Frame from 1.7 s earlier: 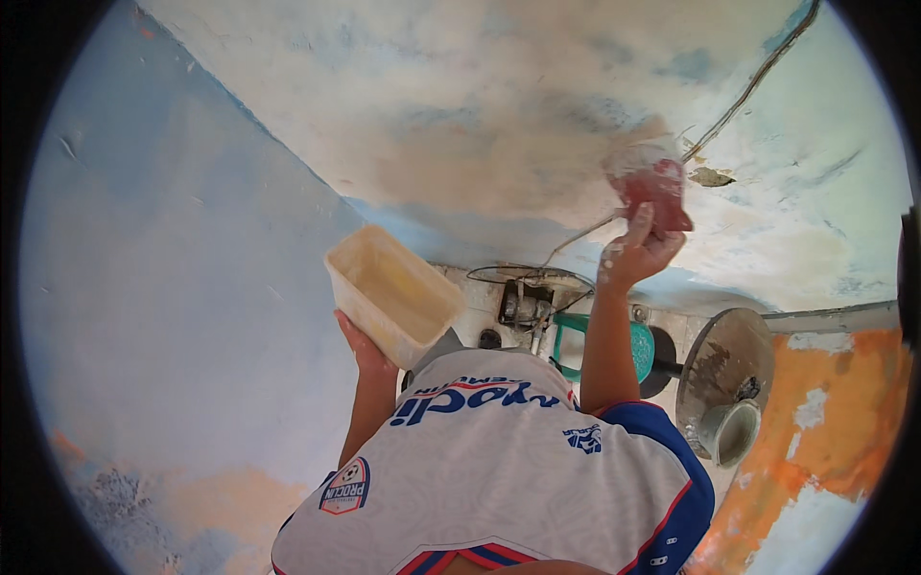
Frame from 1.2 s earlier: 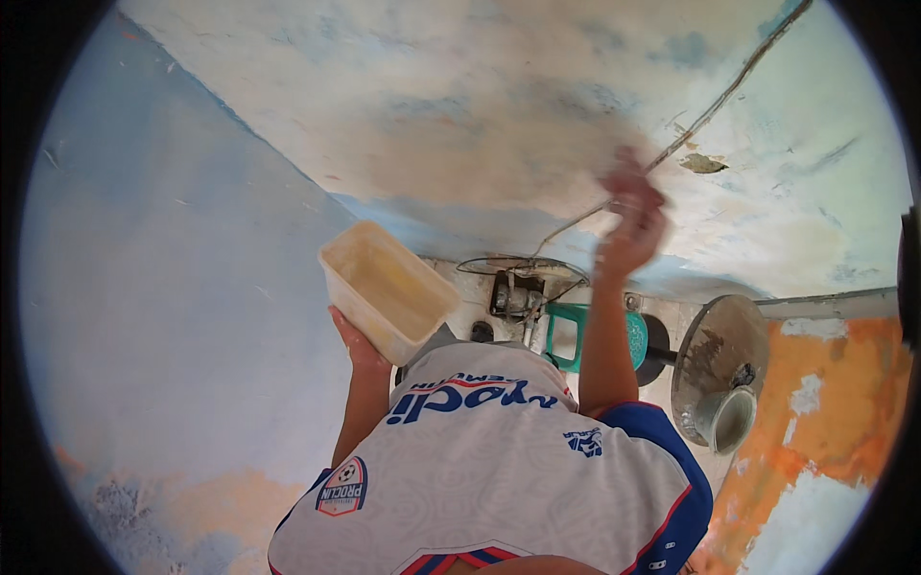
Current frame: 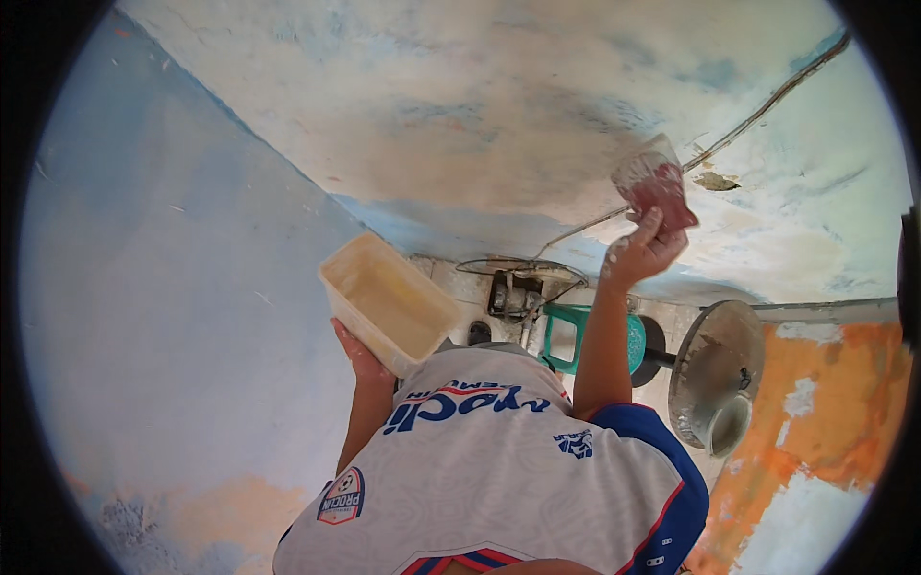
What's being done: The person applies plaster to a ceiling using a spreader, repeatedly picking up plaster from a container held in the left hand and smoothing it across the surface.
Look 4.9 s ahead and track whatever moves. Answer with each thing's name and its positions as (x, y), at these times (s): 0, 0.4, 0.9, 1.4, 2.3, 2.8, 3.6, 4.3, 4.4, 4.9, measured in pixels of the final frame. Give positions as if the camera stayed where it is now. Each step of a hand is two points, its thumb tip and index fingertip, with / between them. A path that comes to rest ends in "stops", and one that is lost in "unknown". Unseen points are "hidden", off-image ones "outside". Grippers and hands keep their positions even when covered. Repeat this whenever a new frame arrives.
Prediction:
translucent rectangular plastic plaster container: (387, 302) (388, 300) (391, 298) (389, 297) (417, 269) hidden hidden (379, 252) (382, 243) (376, 261)
red plastic plaster spreader: (655, 184) (650, 187) (707, 195) (674, 216) (624, 306) (436, 319) (376, 314) (419, 298) (445, 286) (504, 199)
left hand: (334, 320)/(360, 292) (335, 313)/(360, 287) (339, 310)/(365, 282) (339, 313)/(363, 285) (303, 280)/(330, 223) unknown
right hand: (641, 199)/(640, 190) (644, 195)/(647, 189) (696, 217)/(694, 213) (672, 233)/(677, 233) (624, 321)/(633, 299) (471, 336)/(439, 316) (432, 352)/(396, 320) (475, 340)/(453, 322) (494, 324)/(481, 307) (528, 217)/(532, 202)

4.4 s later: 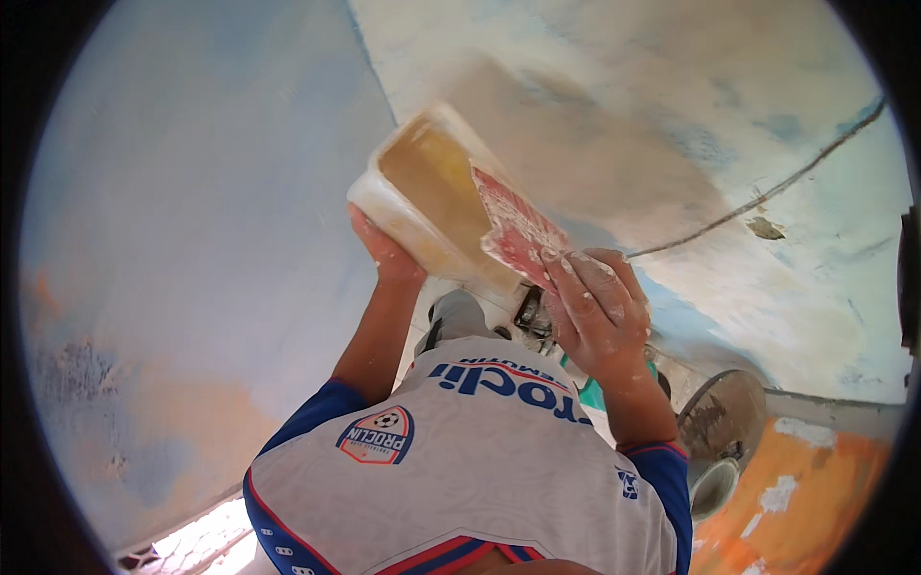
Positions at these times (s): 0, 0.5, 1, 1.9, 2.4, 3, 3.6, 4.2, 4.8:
translucent rectangular plastic plaster container: (453, 198) (437, 220) (452, 275) (450, 295) (451, 297) (448, 295) (456, 290) (455, 294) (451, 298)
red plastic plaster spreader: (521, 230) (573, 198) (634, 218) (653, 232) (645, 231) (557, 215) (597, 201) (638, 200) (692, 203)
left hand: (347, 204)/(386, 167) (370, 229)/(409, 210) (378, 266)/(415, 249) (377, 286)/(413, 269) (380, 289)/(416, 273) (381, 285)/(418, 270) (389, 276)/(427, 259) (387, 277)/(425, 258) unknown
right hand: (552, 283)/(552, 254) (590, 219)/(597, 207) (630, 227)/(634, 219) (649, 245)/(653, 239) (649, 245)/(648, 236) (581, 232)/(582, 222) (616, 222)/(618, 210) (640, 215)/(645, 208) (684, 224)/(686, 217)

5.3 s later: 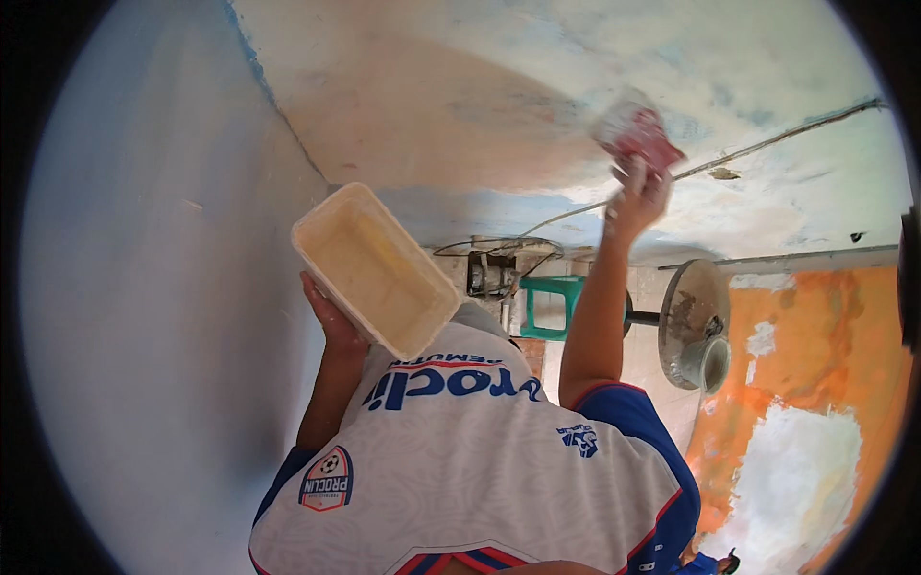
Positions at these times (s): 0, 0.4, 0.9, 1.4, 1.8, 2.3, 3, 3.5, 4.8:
translucent rectangular plastic plaster container: (376, 270) (372, 269) (372, 276) (370, 278) (358, 276) (358, 275) (396, 270) (432, 316) (440, 317)
red plastic plaster spreader: (638, 134) (461, 142) (464, 151) (526, 157) (701, 167) (704, 167) (650, 156) (639, 180) (494, 186)
left hand: (302, 275)/(336, 243) (298, 275)/(335, 244) (298, 286)/(331, 253) (300, 284)/(331, 252) (301, 282)/(331, 250) (305, 286)/(331, 252) (361, 286)/(384, 252) (432, 316)/(454, 285) (424, 338)/(437, 301)
right hand: (629, 156)/(633, 150) (494, 158)/(495, 145) (495, 167)/(503, 154) (554, 169)/(555, 160) (685, 186)/(684, 182) (698, 189)/(696, 186) (668, 187)/(669, 182) (651, 196)/(651, 193) (510, 189)/(512, 186)

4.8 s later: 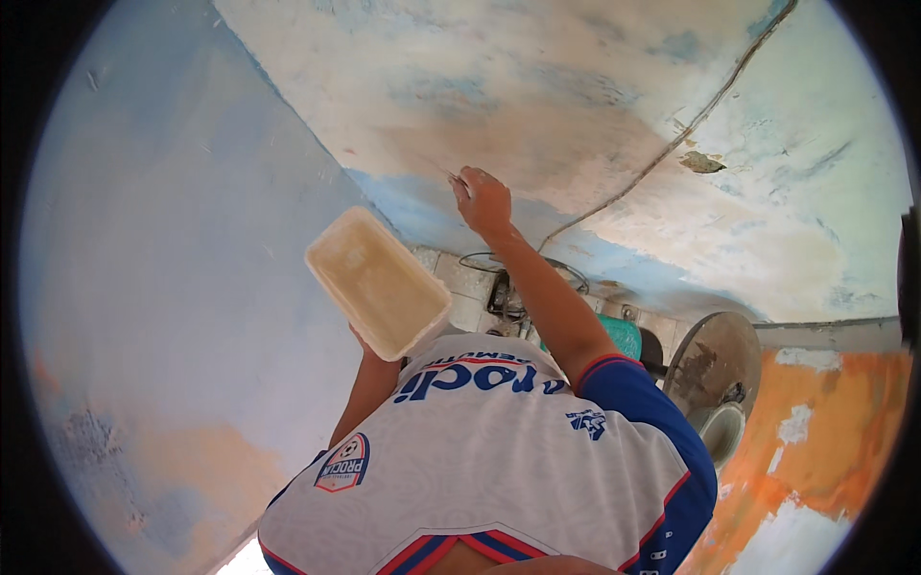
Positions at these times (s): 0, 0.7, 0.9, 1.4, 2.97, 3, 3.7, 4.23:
red plastic plaster spreader: (449, 174) (448, 174) (554, 146) (423, 174) (470, 198) (478, 196) (485, 213) (581, 235)
right hand: (463, 178)/(468, 177) (454, 174)/(460, 165) (555, 157)/(563, 155) (435, 182)/(440, 183) (474, 206)/(477, 207) (484, 204)/(488, 204) (486, 213)/(490, 212) (580, 250)/(588, 243)

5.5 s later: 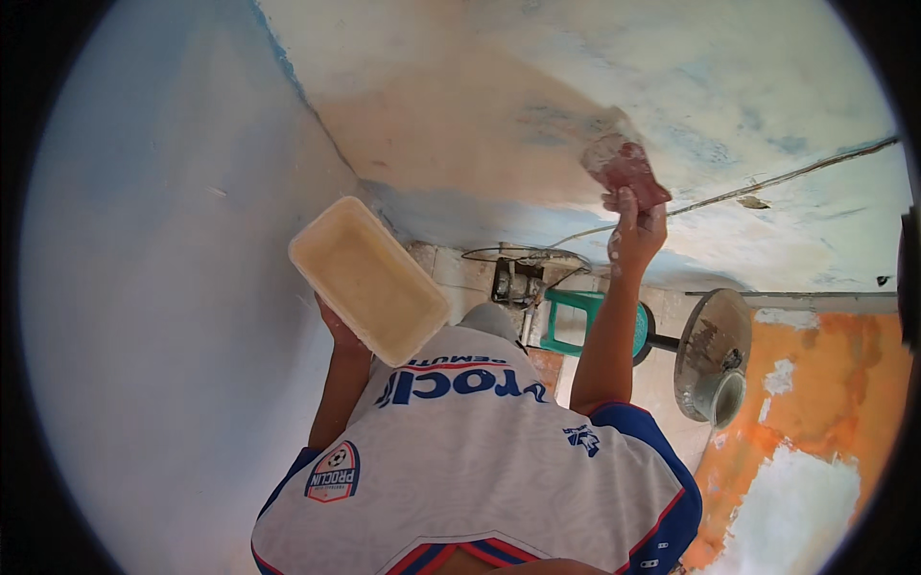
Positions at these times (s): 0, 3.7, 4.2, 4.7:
red plastic plaster spreader: (625, 170) (523, 120) (508, 155) (647, 183)
right hand: (614, 181)/(617, 170) (541, 137)/(546, 122) (544, 171)/(545, 156) (652, 204)/(652, 204)

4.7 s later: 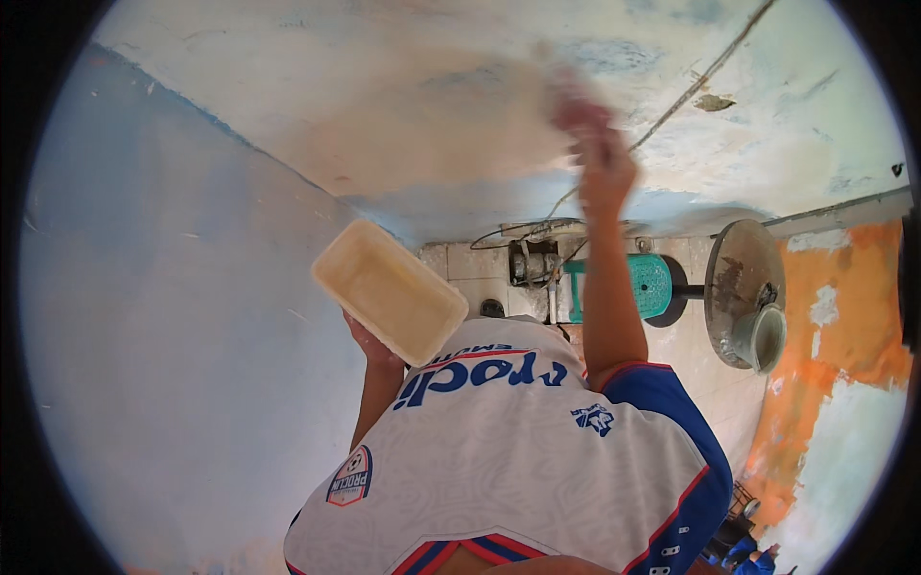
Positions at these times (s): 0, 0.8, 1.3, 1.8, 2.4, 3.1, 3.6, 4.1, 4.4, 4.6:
translucent rectangular plastic plaster container: hidden (396, 265) hidden hidden hidden (394, 232) (365, 275) (365, 261) (352, 265) (352, 264)
red plastic plaster spreader: (577, 109) (535, 137) (436, 265) (392, 299) (412, 270) (428, 264) (481, 89) (471, 105) (591, 84) (467, 113)
right hand: (589, 128)/(591, 129) (565, 153)/(571, 139) (485, 289)/(485, 277) (445, 312)/(436, 302) (456, 301)/(445, 287) (503, 279)/(499, 266) (498, 105)/(501, 94) (500, 115)/(504, 105) (603, 106)/(603, 102) (495, 122)/(497, 112)

